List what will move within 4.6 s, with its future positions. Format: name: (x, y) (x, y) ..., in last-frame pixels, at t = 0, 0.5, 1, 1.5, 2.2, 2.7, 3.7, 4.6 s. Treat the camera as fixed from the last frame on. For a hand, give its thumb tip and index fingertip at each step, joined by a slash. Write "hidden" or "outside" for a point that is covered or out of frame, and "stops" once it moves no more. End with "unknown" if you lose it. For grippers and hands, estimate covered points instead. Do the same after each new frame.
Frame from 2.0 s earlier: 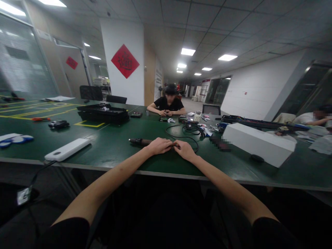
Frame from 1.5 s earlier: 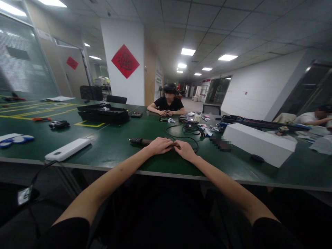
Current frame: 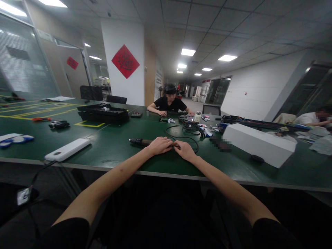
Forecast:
black corded electric screwdriver: (150, 143) (151, 144) (151, 144) (151, 144) (151, 143) (148, 142) (119, 135) (142, 140)
left hand: (171, 149)/(171, 145) (172, 149)/(173, 145) (172, 149)/(171, 145) (171, 148)/(172, 145) (172, 148)/(172, 145) (170, 144)/(169, 144) (145, 129)/(145, 132) (168, 144)/(168, 143)
right hand: (175, 147)/(174, 146) (176, 147)/(174, 146) (175, 147)/(174, 146) (175, 147)/(174, 146) (175, 147)/(174, 146) (175, 144)/(173, 143) (179, 142)/(176, 140) (173, 149)/(172, 148)

